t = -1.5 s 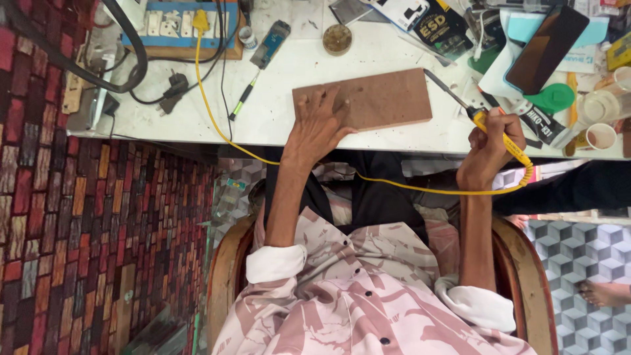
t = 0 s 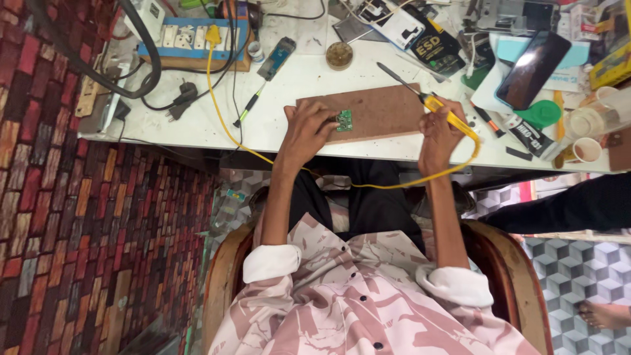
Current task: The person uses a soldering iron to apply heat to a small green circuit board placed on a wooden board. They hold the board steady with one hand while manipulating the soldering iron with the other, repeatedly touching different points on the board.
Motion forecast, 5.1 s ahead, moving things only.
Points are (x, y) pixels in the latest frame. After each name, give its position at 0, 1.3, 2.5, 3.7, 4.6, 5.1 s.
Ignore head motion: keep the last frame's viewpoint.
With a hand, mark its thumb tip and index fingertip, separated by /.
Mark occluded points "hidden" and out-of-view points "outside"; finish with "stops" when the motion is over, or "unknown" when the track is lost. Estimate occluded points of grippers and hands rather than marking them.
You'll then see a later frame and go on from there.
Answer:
yellow soldering iron: (431, 103) (430, 102) (419, 105) (416, 102) (406, 97) (370, 99)
small green circuit board: (343, 120) (352, 112) (352, 110) (351, 110) (352, 109) (358, 111)
left hand: (335, 126)/(335, 114) (346, 114)/(345, 105) (346, 112)/(346, 103) (345, 112)/(345, 103) (343, 110)/(345, 103) (341, 106)/(343, 92)
right hand: (447, 103)/(435, 100) (458, 88)/(442, 103) (451, 94)/(428, 106) (446, 89)/(428, 101) (430, 78)/(422, 100) (366, 82)/(373, 100)

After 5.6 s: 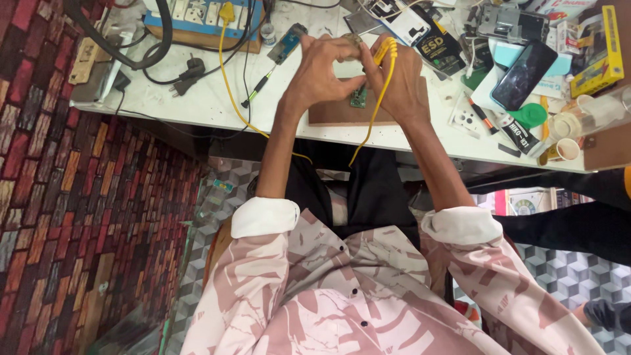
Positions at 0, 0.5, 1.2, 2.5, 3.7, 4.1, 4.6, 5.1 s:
yellow soldering iron: (378, 59) (383, 50) (381, 48) (393, 42) (431, 91) (415, 91) (416, 96) (415, 99)
left hand: (358, 78)/(360, 57) (387, 62)/(387, 36) (386, 25)/(384, 23) (406, 44)/(395, 31) (350, 103)/(351, 93) stops
right hand: (362, 48)/(372, 63) (375, 52)/(385, 52) (382, 41)/(386, 40) (387, 53)/(394, 51) (464, 84)/(442, 90) (445, 83)/(426, 90) (447, 94)/(427, 98) (444, 92)/(425, 100)

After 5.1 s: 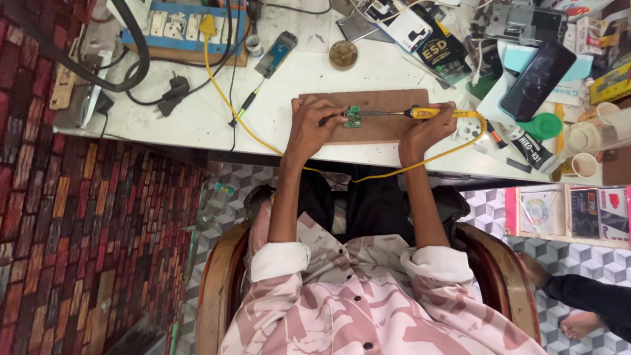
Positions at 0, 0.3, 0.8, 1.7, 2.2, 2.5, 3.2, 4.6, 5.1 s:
right hand: (452, 105)/(431, 113) (449, 100)/(427, 109) (445, 100)/(426, 108) stops

